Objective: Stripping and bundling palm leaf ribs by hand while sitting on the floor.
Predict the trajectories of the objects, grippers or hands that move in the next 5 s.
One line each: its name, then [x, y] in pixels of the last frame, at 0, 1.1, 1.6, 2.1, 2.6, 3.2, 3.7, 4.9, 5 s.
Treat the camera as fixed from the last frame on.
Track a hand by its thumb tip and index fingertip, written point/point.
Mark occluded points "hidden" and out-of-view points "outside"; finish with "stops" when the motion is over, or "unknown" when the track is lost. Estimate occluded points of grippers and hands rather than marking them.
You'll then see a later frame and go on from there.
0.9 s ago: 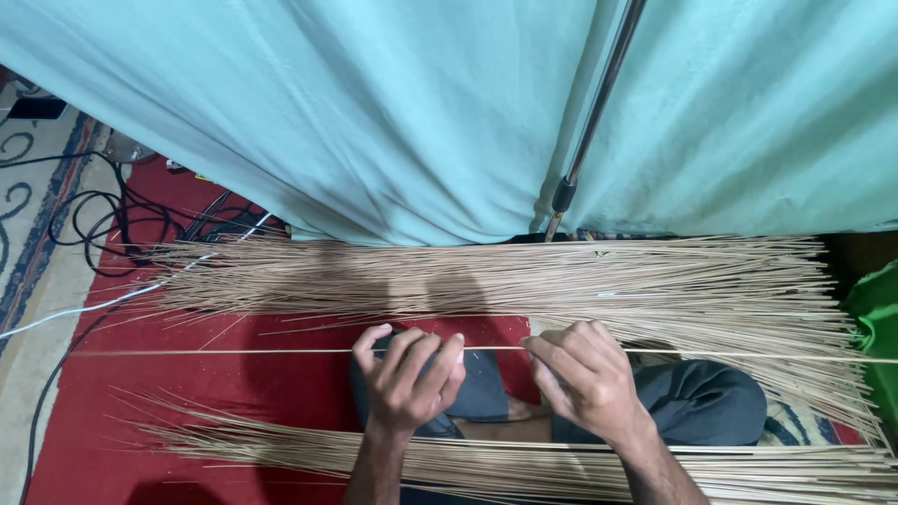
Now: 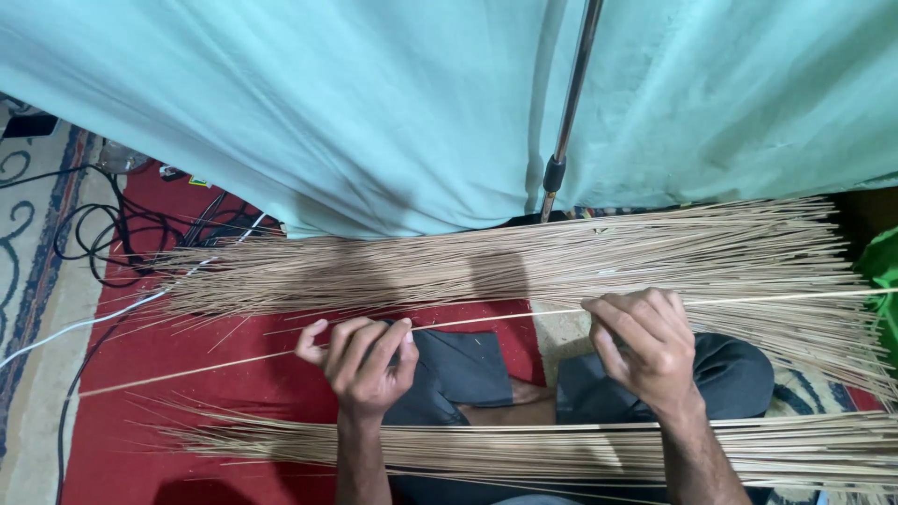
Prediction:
thin palm leaf rib: [502, 317] [373, 352] [327, 369] [347, 344] [453, 322] [494, 319] [517, 325] [523, 416] [523, 418]
left hand: [405, 325]/[409, 326] [456, 331]/[461, 334] [486, 338]/[492, 335] [454, 326]/[454, 326] [447, 325]/[447, 318] [474, 321]/[475, 319] [436, 328]/[443, 325] [365, 411]/[360, 407] [364, 413]/[359, 408]
right hand: [595, 316]/[588, 305] [581, 327]/[581, 314] [551, 346]/[546, 329] [605, 323]/[603, 308] [615, 315]/[610, 310] [596, 320]/[592, 316] [611, 333]/[607, 331] [665, 420]/[659, 412] [669, 422]/[660, 414]

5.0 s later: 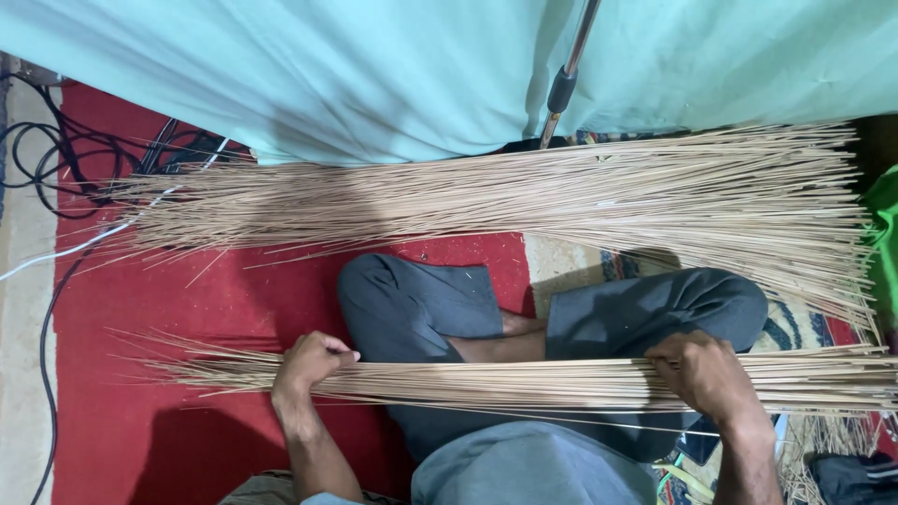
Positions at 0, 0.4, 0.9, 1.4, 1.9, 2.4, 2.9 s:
left hand: [354, 360]/[349, 356] [414, 274]/[415, 270] [470, 232]/[478, 222] [462, 226]/[465, 220] [461, 224]/[464, 221] [458, 218]/[460, 213] [331, 206]/[334, 195]
right hand: [661, 365]/[652, 357] [634, 301]/[622, 287] [542, 233]/[538, 210] [576, 204]/[567, 206] [557, 210]/[550, 199] [545, 211]/[526, 205] [694, 150]/[686, 143]

